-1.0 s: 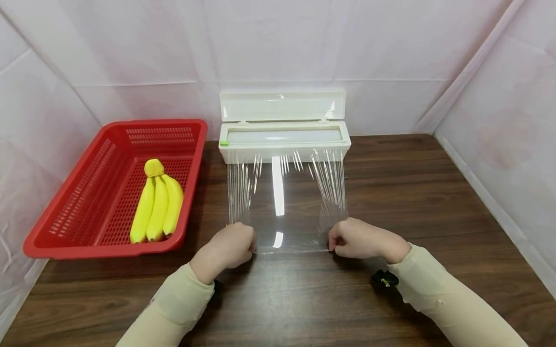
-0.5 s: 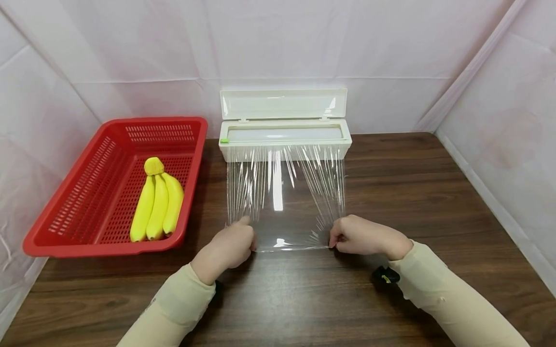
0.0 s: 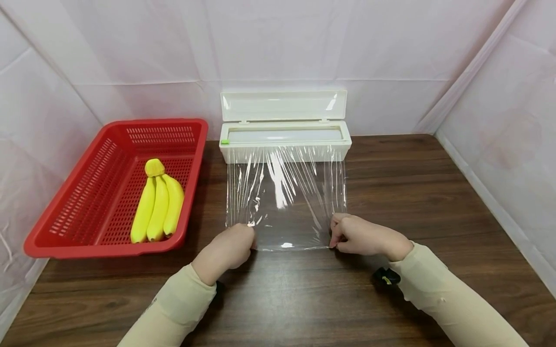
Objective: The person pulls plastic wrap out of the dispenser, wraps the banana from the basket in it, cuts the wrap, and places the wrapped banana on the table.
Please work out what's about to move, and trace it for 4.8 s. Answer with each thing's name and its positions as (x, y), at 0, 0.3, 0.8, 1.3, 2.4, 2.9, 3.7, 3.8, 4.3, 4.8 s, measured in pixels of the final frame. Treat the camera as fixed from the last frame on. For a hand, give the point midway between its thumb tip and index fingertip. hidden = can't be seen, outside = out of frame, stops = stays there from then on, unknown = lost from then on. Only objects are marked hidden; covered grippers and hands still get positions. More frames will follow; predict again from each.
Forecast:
left hand: (251, 246) (251, 247) (251, 247) (247, 249) (254, 248) (254, 241) (258, 227) (258, 226) (258, 220) (256, 212)

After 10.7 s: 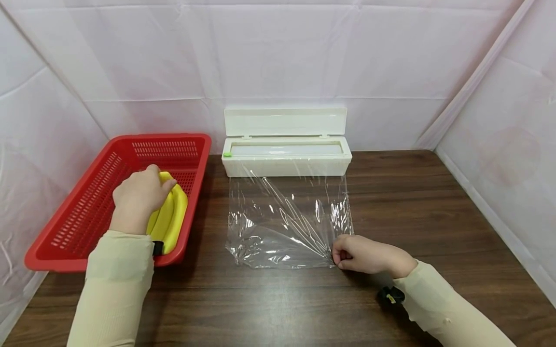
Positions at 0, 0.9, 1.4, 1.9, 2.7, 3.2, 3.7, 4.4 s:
yellow banana bunch: (167, 214) (166, 210) (166, 207) (167, 200) (169, 193) (170, 186) (175, 177) (181, 169)
left hand: (173, 181) (164, 175) (161, 173) (162, 168) (161, 160) (160, 152) (163, 140) (169, 130)

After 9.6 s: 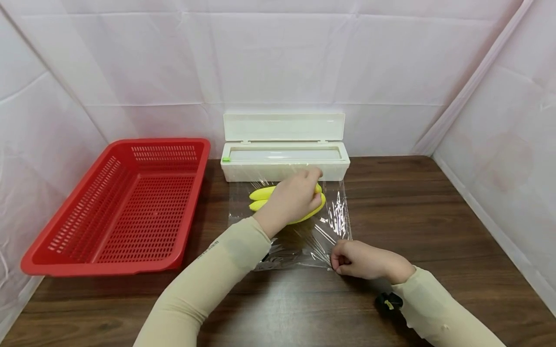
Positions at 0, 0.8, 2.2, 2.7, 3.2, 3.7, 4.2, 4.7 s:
clear plastic wrap sheet: (291, 227) (302, 239) (302, 242) (309, 240) (304, 237) (300, 234) (296, 229) (291, 228)
left hand: (319, 185) (331, 193) (323, 195) (315, 198) (307, 201) (300, 202) (293, 203) (283, 201)

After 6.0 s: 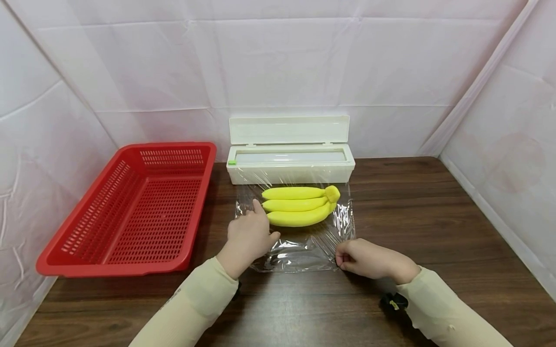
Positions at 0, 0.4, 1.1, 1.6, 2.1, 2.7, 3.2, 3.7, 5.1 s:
clear plastic wrap sheet: (294, 229) (294, 230) (294, 230) (294, 229) (294, 227) (293, 226) (294, 225) (293, 223) (295, 208)
left hand: (269, 215) (269, 231) (257, 260) (253, 255) (252, 256) (250, 257) (244, 248) (246, 235) (249, 208)
right hand: (342, 261) (342, 261) (342, 262) (342, 259) (342, 258) (345, 257) (353, 247) (358, 233) (348, 207)

